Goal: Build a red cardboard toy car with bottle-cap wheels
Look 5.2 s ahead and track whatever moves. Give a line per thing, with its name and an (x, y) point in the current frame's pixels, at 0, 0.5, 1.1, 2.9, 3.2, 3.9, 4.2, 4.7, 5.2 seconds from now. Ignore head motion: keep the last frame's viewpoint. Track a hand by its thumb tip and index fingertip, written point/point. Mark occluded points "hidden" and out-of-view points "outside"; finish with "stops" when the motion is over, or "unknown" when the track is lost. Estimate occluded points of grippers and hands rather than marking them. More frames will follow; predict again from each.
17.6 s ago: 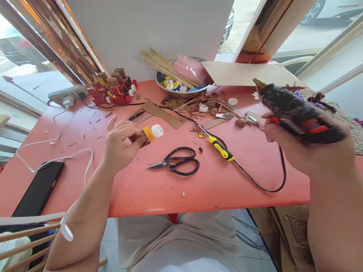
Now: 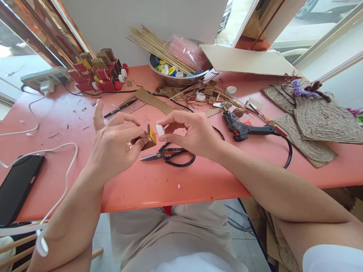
yellow and brown cardboard piece with axle: (150, 138) (150, 137) (148, 135) (142, 127) (143, 128) stops
white bottle cap: (161, 131) (160, 130) (159, 129) (152, 122) (154, 122) stops
black hot glue gun: (238, 128) (238, 128) (238, 128) (239, 126) (235, 124) (213, 112) (211, 116) stops
left hand: (142, 134)/(145, 147) (143, 132)/(147, 147) (142, 132)/(144, 145) (136, 125)/(139, 134) (137, 126)/(141, 135) (138, 130)/(139, 138) stops
right hand: (155, 139)/(153, 130) (153, 138)/(153, 129) (153, 136)/(152, 130) (258, 131)/(236, 126) unknown

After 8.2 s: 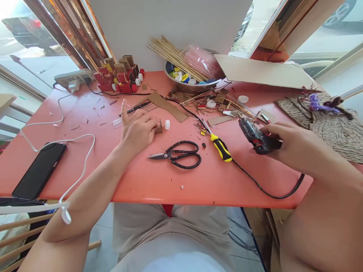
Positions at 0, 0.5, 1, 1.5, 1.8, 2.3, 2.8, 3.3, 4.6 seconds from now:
left hand: (154, 124)/(158, 132) (148, 131)/(149, 115) (151, 134)/(153, 117) (149, 132)/(152, 122) (150, 132)/(152, 125) (144, 131)/(146, 123) (143, 130)/(142, 129) (145, 130)/(144, 125) (143, 129)/(148, 129)

